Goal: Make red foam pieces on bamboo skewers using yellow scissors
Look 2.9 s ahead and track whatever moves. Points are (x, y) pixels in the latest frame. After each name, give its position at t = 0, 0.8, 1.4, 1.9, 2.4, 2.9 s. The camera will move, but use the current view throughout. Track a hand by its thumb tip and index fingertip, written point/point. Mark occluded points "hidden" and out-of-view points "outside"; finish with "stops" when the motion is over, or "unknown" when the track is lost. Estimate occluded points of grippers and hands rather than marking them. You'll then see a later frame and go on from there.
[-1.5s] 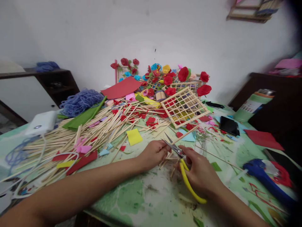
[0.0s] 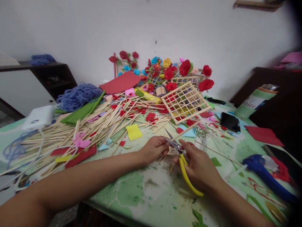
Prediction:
yellow-handled scissors: (183, 160) (181, 157) (181, 156) (182, 156) (186, 151) hidden
bamboo skewer: (181, 134) (179, 134) (179, 130) (180, 131) (163, 121) hidden
left hand: (173, 144)/(169, 153) (172, 140)/(168, 150) (172, 140)/(169, 145) (172, 141)/(167, 149) (159, 124)/(159, 129) (162, 141)/(163, 141)
right hand: (178, 158)/(179, 140) (177, 157)/(179, 138) (179, 157)/(178, 139) (176, 155)/(179, 139) (185, 152)/(187, 135) (174, 143)/(174, 140)

